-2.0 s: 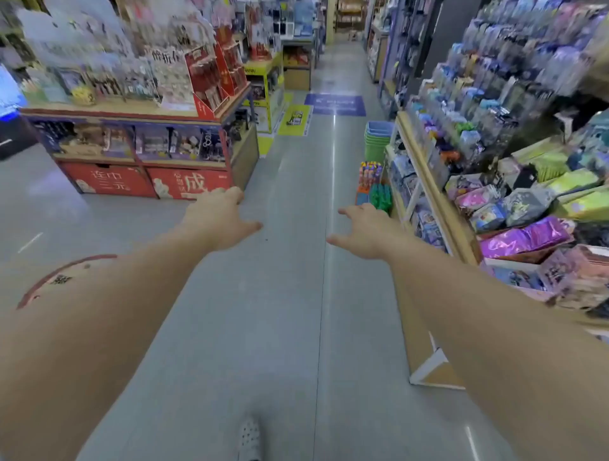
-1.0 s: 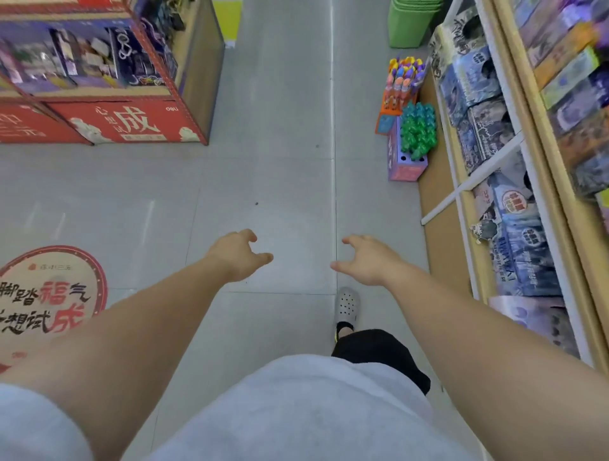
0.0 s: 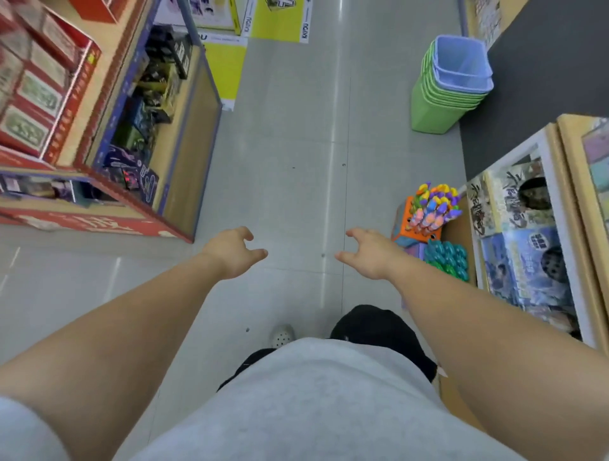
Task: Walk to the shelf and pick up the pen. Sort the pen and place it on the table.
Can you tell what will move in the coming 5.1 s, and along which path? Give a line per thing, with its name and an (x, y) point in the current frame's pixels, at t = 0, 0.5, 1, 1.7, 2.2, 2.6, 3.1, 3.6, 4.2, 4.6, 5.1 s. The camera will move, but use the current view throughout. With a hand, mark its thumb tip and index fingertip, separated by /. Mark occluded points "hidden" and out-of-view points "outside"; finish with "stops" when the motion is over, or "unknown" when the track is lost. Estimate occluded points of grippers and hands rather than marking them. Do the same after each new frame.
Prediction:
left hand: (266, 248)/(249, 237) (294, 102)/(277, 100) (282, 3)/(269, 10) outside outside outside outside outside outside outside outside
right hand: (336, 251)/(349, 230) (347, 108)/(354, 104) (322, 4)/(329, 8) outside outside outside outside outside outside outside outside

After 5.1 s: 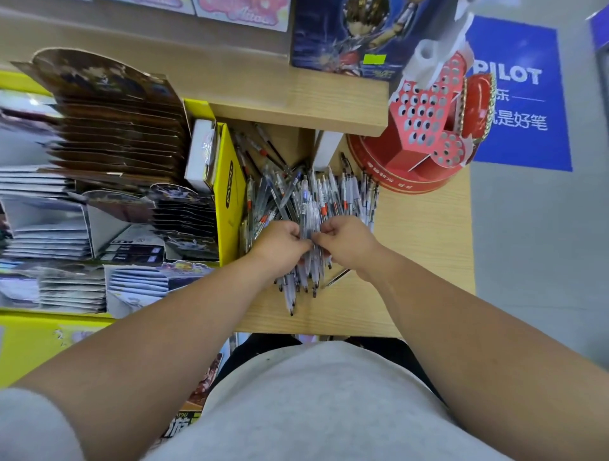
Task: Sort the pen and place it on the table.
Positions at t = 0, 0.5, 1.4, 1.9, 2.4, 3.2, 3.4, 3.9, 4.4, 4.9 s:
clear pens with blue bands: (305, 223) (336, 215) (435, 249) (434, 243) (426, 213) (430, 222) stops
clear pens with blue bands: (316, 221) (349, 227) (456, 218) (449, 204) (456, 204) (461, 202) (455, 204) (447, 208) stops
left hand: (310, 244)/(301, 248) (337, 243)/(339, 246) (433, 264)/(440, 268) (426, 241)/(419, 246) (427, 214)/(435, 227) (439, 229)/(441, 235) (398, 239)/(396, 241) (298, 238)/(281, 228) (269, 253)/(261, 244) (268, 236)/(259, 237)
right hand: (312, 234)/(319, 242) (341, 240)/(351, 246) (452, 228)/(449, 230) (446, 215)/(442, 203) (444, 222)/(441, 211) (451, 211)/(446, 201) (429, 224)/(422, 213) (357, 236)/(354, 226) (309, 218)/(317, 230) (324, 227)/(331, 237)

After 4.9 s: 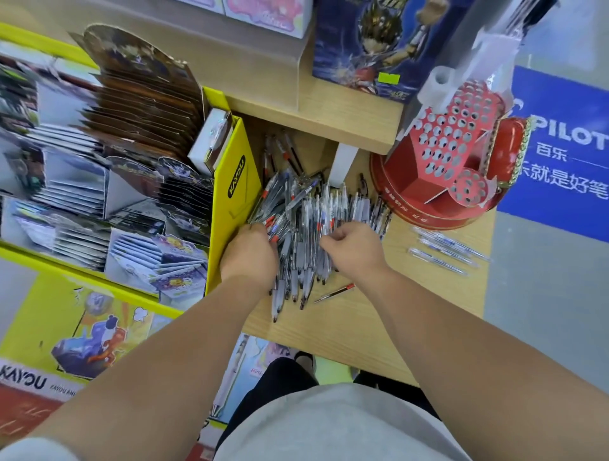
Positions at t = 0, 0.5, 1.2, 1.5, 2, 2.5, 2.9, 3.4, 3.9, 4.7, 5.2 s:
clear pen with blue band: (326, 233) (332, 237) (341, 237) (353, 236) (350, 228) (366, 237) (453, 246) (444, 243) (452, 241) (454, 242) hidden
clear pen with blue band: hidden hidden (282, 222) (295, 186) (281, 204) (348, 256) (412, 274) (437, 264) (436, 265) hidden hidden
left hand: (269, 236)/(261, 236) (270, 241)/(261, 232) (274, 232)/(273, 240) (292, 197)/(283, 186) (278, 211)/(276, 214) (350, 267)/(354, 279) (413, 270)/(421, 274) (432, 256)/(436, 264) (437, 269)/(429, 270) (414, 256)/(415, 257) (288, 224)/(275, 210)
right hand: (325, 238)/(329, 250) (330, 244)/(332, 248) (342, 247)/(342, 247) (352, 247)/(352, 246) (349, 241)/(347, 241) (357, 247)/(365, 257) (452, 258)/(458, 257) (458, 250)/(453, 245) (457, 253)/(461, 238) (453, 251)/(455, 242) (351, 258)/(352, 238)

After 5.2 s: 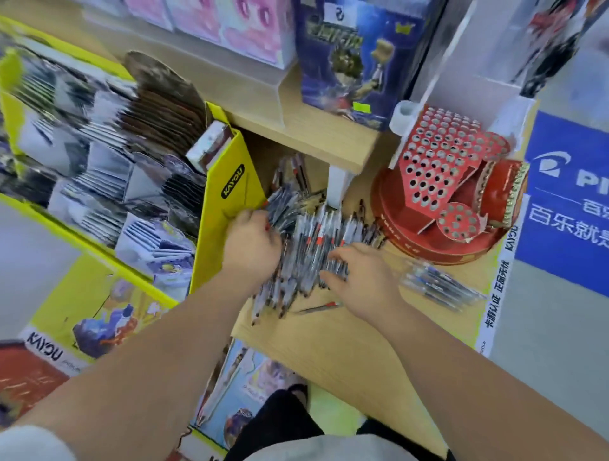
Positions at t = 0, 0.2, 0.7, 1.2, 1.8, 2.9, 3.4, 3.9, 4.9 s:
clear pen with blue band: hidden hidden hidden hidden hidden (320, 229) (331, 232) (307, 238) (323, 264)
bunch of clear pens: hidden hidden hidden hidden hidden hidden hidden (288, 237) (288, 271)
left hand: (272, 230)/(265, 216) (282, 216)/(278, 198) (268, 222)/(277, 213) (256, 239)/(261, 227) (223, 275)/(226, 257) (255, 237)/(255, 225) (260, 231)/(258, 232) (292, 248)/(280, 250) (293, 277)/(291, 288)
right hand: (322, 269)/(329, 252) (314, 266)/(324, 252) (324, 264)/(333, 252) (306, 248)/(314, 238) (273, 204)/(267, 195) (323, 239)/(321, 229) (322, 246)/(334, 226) (298, 251)/(309, 242) (320, 278)/(321, 270)

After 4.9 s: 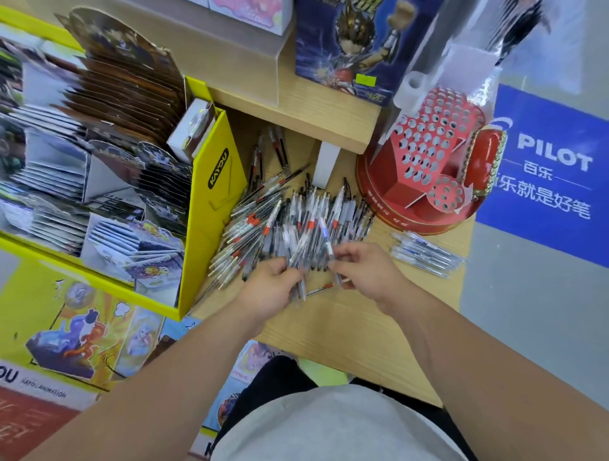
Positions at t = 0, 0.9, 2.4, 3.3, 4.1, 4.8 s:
clear pen with blue band: (329, 249) (427, 247) hidden hidden hidden hidden
bunch of clear pens: (297, 261) (400, 286) (417, 259) (417, 255) (420, 252) (426, 254)
left hand: (302, 267)/(302, 278) (418, 288)/(422, 298) (427, 272)/(423, 269) (428, 269)/(413, 263) (427, 269)/(407, 259) (318, 280)/(307, 273)
right hand: (328, 264)/(328, 255) (443, 260)/(441, 254) (441, 256)/(446, 244) (444, 255)/(436, 237) (449, 258)/(447, 233) (357, 299)/(346, 275)

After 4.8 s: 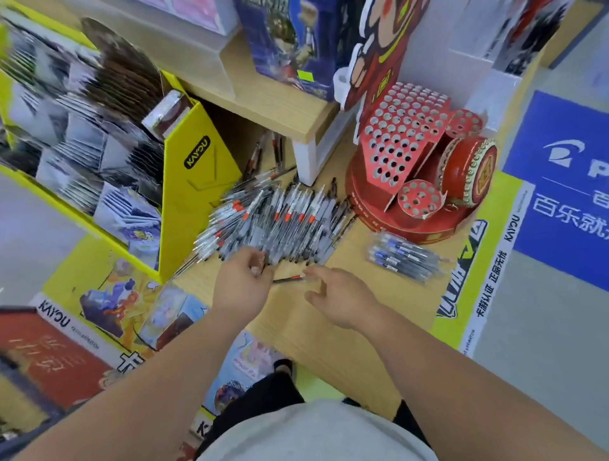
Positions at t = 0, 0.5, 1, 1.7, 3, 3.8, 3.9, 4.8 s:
clear pen with red band: (290, 278) (323, 304) (345, 322) hidden hidden (345, 319) (345, 319) (368, 344)
clear pen with red band: hidden hidden hidden (261, 214) (268, 206) (307, 285) (309, 298) (361, 338)
pair of clear pens with red bands: hidden hidden hidden hidden (295, 213) (369, 311) (367, 319) (378, 347)
left hand: (269, 264)/(263, 256) (271, 248)/(270, 228) (280, 216)/(272, 218) (254, 227)/(251, 229) (269, 218)/(263, 223) (306, 289)/(293, 299) (306, 302)/(296, 311) (363, 332)/(355, 330)
right hand: (305, 290)/(305, 268) (325, 292)/(323, 290) (342, 305)/(344, 299) (303, 206)/(311, 228) (281, 229)/(290, 237) (362, 317)/(377, 334) (361, 326)/(376, 342) (381, 348)/(395, 366)

